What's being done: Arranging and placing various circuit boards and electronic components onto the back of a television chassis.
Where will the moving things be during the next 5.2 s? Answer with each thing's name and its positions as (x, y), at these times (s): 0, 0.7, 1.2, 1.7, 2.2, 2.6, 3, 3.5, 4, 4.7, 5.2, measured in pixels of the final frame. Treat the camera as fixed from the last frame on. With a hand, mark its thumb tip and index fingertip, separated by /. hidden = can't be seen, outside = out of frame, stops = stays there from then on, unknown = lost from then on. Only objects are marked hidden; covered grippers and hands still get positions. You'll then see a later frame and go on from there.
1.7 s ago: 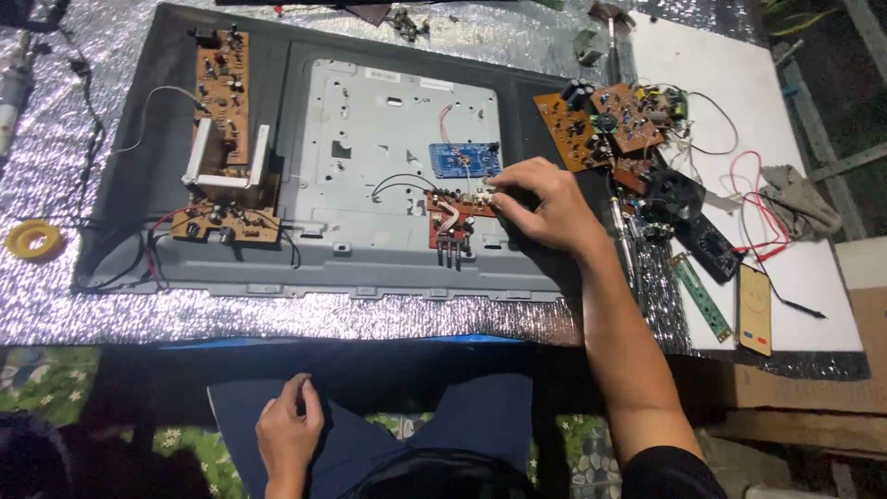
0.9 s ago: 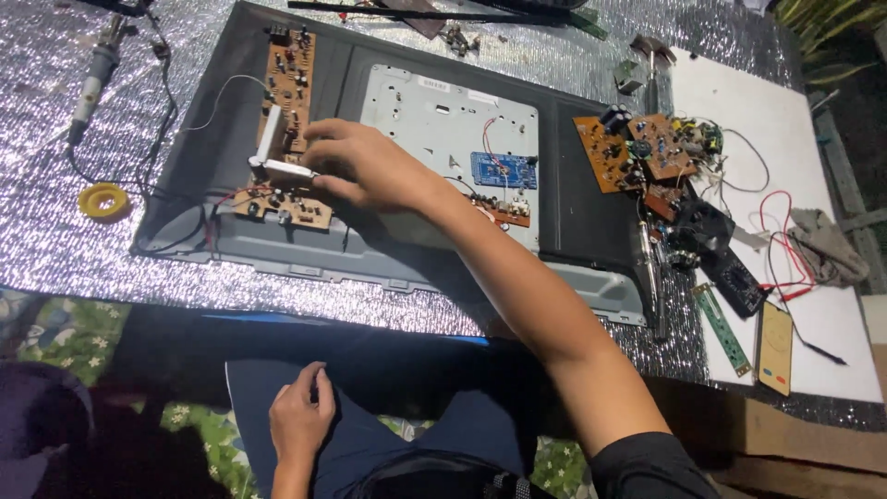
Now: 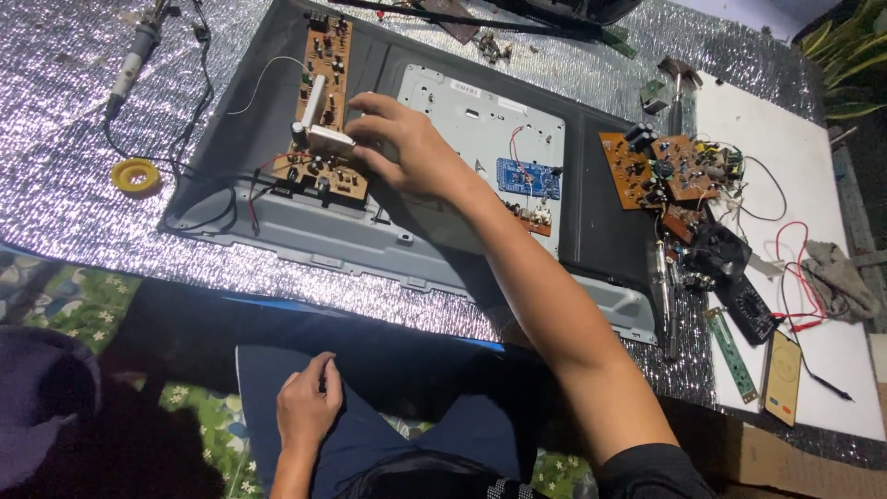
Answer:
brown circuit board with white heatsinks: (323, 155) (361, 166) (330, 164) (300, 162) (290, 156) (294, 158) (305, 159) (305, 159) (305, 159) (307, 159) (393, 177)
right hand: (359, 153)/(349, 137) (394, 168)/(385, 156) (361, 164)/(354, 149) (330, 158)/(320, 145) (319, 154)/(308, 136) (327, 158)/(317, 141) (337, 85)/(338, 51) (337, 78)/(334, 54) (353, 73)/(341, 55) (314, 151)/(300, 132) (396, 175)/(385, 161)

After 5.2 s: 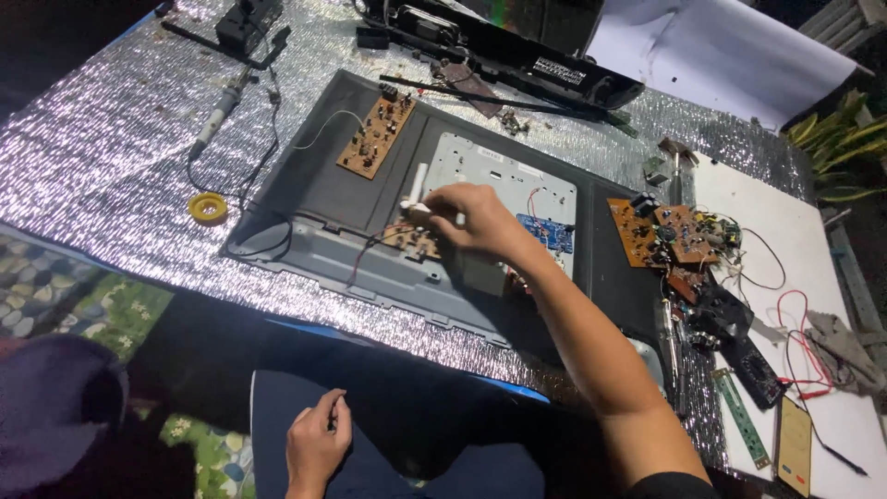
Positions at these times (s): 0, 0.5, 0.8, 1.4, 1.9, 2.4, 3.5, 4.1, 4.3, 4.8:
right hand: (433, 221)/(424, 209) (438, 225)/(428, 208) (437, 222)/(429, 200) (433, 221)/(424, 203) (442, 228)/(437, 205) (453, 239)/(445, 228) (442, 232)/(439, 216) (448, 238)/(440, 203) (451, 239)/(441, 212) (456, 237)/(439, 215)

